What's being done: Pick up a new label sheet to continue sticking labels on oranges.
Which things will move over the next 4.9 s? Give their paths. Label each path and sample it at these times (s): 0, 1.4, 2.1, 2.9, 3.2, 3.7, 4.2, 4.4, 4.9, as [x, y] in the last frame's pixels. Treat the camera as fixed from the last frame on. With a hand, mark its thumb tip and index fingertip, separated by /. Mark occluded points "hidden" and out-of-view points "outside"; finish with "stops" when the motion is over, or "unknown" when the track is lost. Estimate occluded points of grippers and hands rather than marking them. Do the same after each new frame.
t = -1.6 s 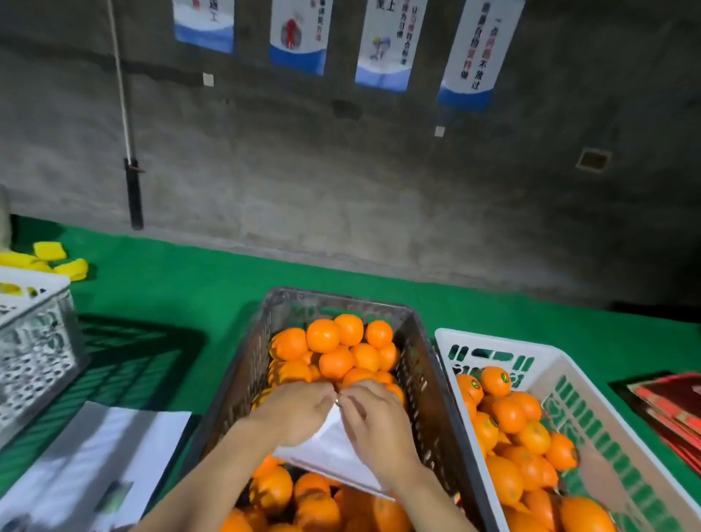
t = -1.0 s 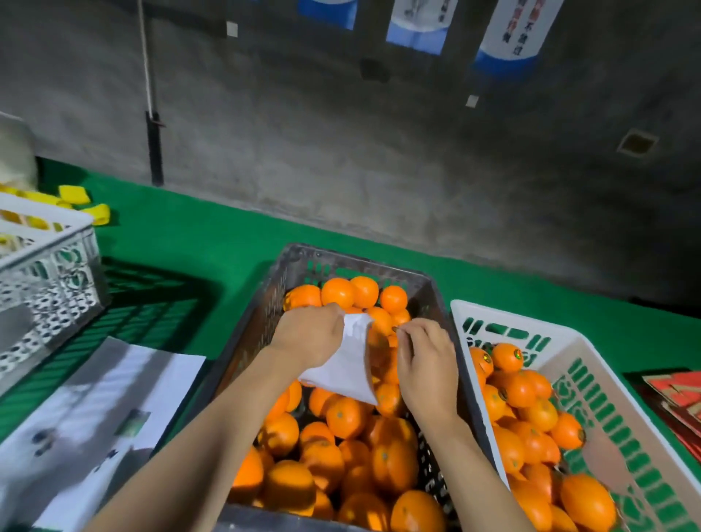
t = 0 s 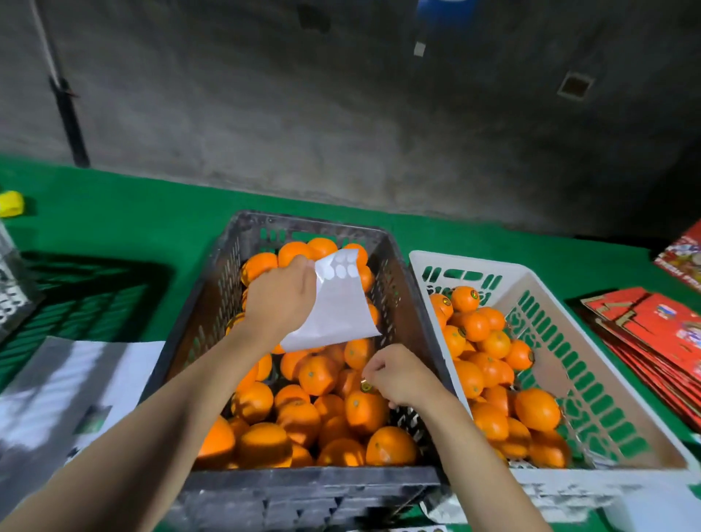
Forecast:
white label sheet: [333, 305] [329, 303] [356, 300] [367, 296] [367, 294] [347, 355] [345, 345] [341, 343] [316, 366]
orange: [366, 411] [369, 321] [487, 327] stops
left hand: [309, 264]/[300, 278] [311, 262]/[293, 274] [317, 310]/[327, 301] [325, 302]/[337, 292] [374, 327]/[360, 276] [378, 330]/[377, 309] [375, 338]/[371, 290] [370, 335]/[366, 303] [344, 333]/[329, 332]
right hand: [373, 368]/[369, 384] [359, 345]/[372, 302] [443, 332]/[506, 317] [393, 299]/[386, 299] [384, 311]/[370, 298] [367, 312]/[367, 297] [372, 315]/[370, 297] [369, 319]/[370, 301] [357, 319]/[360, 292]

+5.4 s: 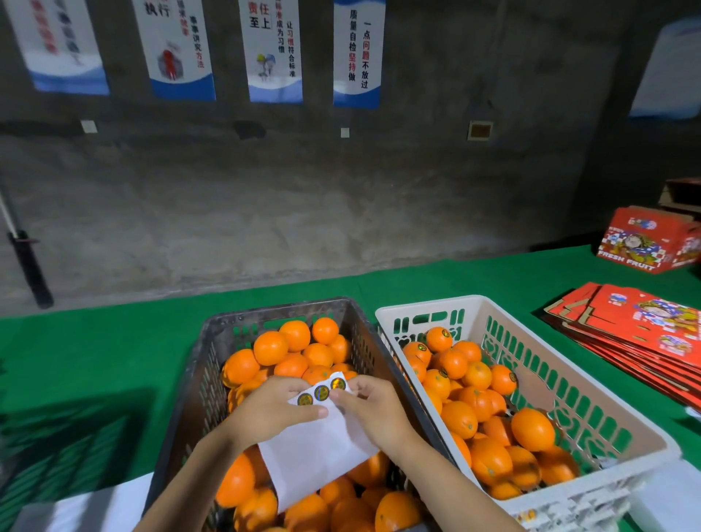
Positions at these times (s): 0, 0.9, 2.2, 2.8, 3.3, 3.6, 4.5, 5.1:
white label sheet: [314, 444] [313, 450] [353, 381] [352, 381] [350, 384] [351, 386] [321, 469] [326, 445]
orange: hidden hidden hidden hidden [380, 502] [357, 483] [311, 357] [454, 395]
round sticker: hidden hidden [344, 425] [376, 474] hidden hidden [306, 341] hidden
left hand: [328, 407]/[316, 412] [318, 388]/[324, 392] [356, 417]/[350, 426] [387, 482]/[365, 491] [412, 522]/[385, 519] [371, 486]/[366, 471] [328, 364]/[300, 331] [469, 417]/[456, 357]
right hand: [332, 390]/[339, 406] [326, 401]/[317, 407] [372, 366]/[370, 359] [369, 369]/[366, 361] [364, 371]/[362, 365] [370, 367]/[366, 363] [327, 434]/[320, 386] unknown

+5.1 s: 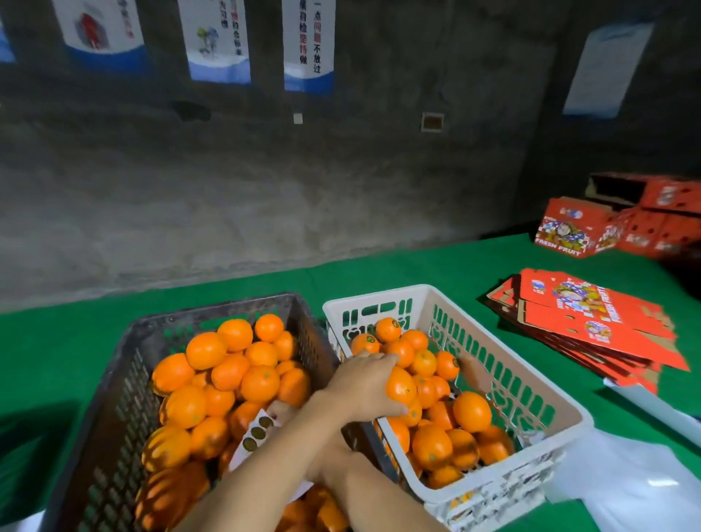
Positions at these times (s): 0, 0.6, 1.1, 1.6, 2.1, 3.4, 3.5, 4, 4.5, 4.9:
white label sheet: [262, 452] [268, 428] [256, 406] [264, 355] [244, 366] [223, 369] [213, 364] [235, 368] [240, 371] [242, 374]
round sticker: hidden hidden hidden hidden [250, 404] [229, 456] [213, 499] [197, 528] hidden hidden
left hand: [408, 408]/[398, 349] [240, 371]/[233, 351] [235, 408]/[242, 406] [230, 361]/[232, 400] [248, 378]/[250, 398] [222, 377]/[207, 416] [218, 377]/[206, 415] [232, 369]/[243, 382] [235, 373]/[246, 387] [237, 373]/[248, 386]

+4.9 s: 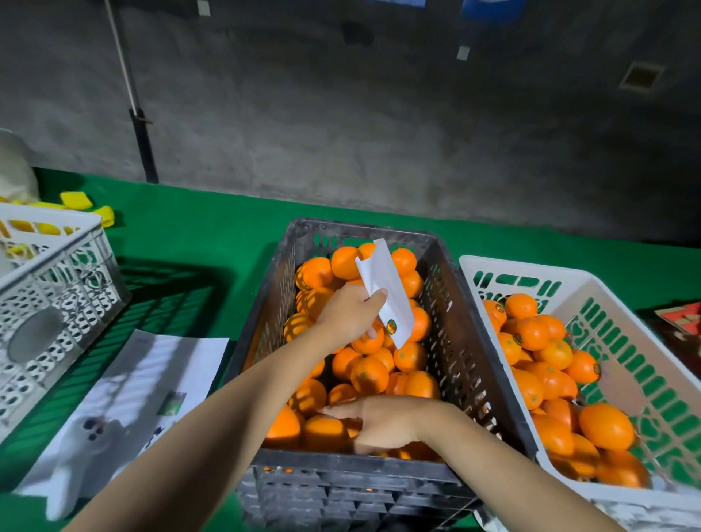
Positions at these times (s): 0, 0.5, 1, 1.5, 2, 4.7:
white label sheet: [387, 292] [368, 265] [362, 264] [373, 274] [382, 274] [347, 254]
orange: [356, 426] [394, 344] [503, 309] [618, 390] stops
round sticker: [391, 326] [386, 290] [382, 289] [388, 304] [395, 311] hidden
left hand: [385, 290]/[387, 305] [358, 262]/[367, 271] [350, 260]/[362, 268] [364, 269]/[369, 291] [379, 277]/[382, 297] [348, 260]/[350, 260]
right hand: [355, 448]/[312, 406] [377, 340]/[393, 352] [530, 316]/[466, 298] [417, 304]/[413, 305] [392, 315]/[394, 308] [325, 353]/[331, 375]

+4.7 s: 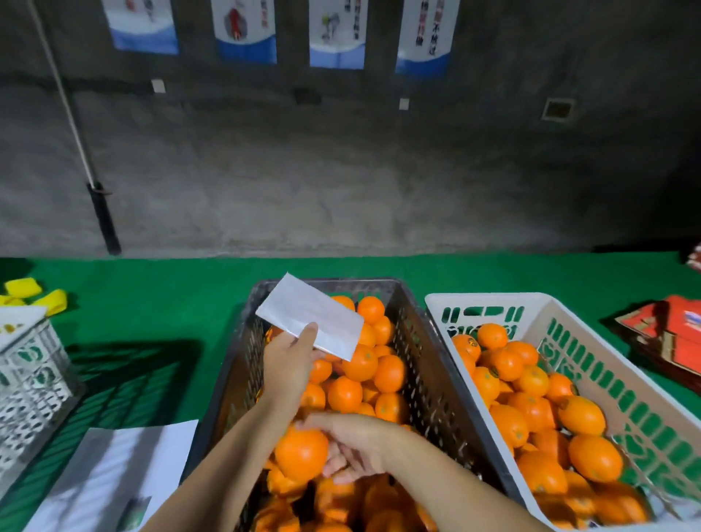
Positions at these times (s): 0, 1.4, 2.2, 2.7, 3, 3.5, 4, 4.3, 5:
white label sheet: [310, 316] [333, 350] [334, 318] [327, 323] [333, 333] [328, 427] [327, 373] [333, 362] [343, 373]
orange: [301, 452] [572, 426] stops
round sticker: hidden hidden [359, 343] [357, 347] [360, 353] [344, 380] [341, 434] [340, 465] [338, 480]
left hand: [311, 322]/[314, 320] [337, 325]/[337, 352] [351, 359]/[355, 360] [349, 356]/[359, 366] [355, 361]/[361, 380] [331, 370]/[336, 373] [300, 338]/[295, 340] [312, 326]/[294, 338] [337, 342]/[311, 344]
right hand: [298, 426]/[306, 451] [352, 376]/[344, 333] [365, 351]/[361, 337] [364, 349]/[358, 345] [363, 354]/[359, 349] [350, 375]/[344, 382] [371, 370]/[367, 376] [344, 460]/[349, 466] [334, 475]/[345, 471]

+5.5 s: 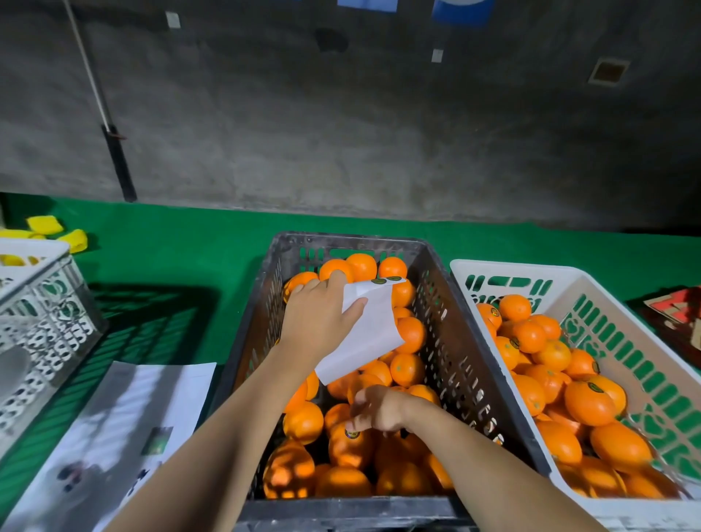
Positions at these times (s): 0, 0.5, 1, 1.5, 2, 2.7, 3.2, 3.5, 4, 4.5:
white label sheet: [364, 329] [360, 329] [361, 323] [346, 306] [374, 350] [356, 353] [360, 354] [364, 361] [359, 371] [361, 370]
orange: [350, 445] [350, 445] [346, 437] [453, 296] [512, 290] [544, 302] stops
left hand: [361, 298]/[336, 296] [356, 298]/[340, 293] [353, 318]/[354, 302] [332, 315]/[332, 294] [372, 308]/[348, 316] [335, 311]/[334, 325] [331, 306]/[330, 322] [347, 312]/[349, 294] [360, 324]/[365, 315] [357, 328]/[355, 329]
right hand: [344, 421]/[351, 409] [349, 419]/[352, 419] [341, 444]/[348, 403] [474, 297]/[433, 305] [493, 301]/[440, 286] [378, 321]/[369, 320] [385, 299]/[368, 311] [381, 311]/[381, 328] [373, 318]/[395, 340] [372, 323]/[394, 344]

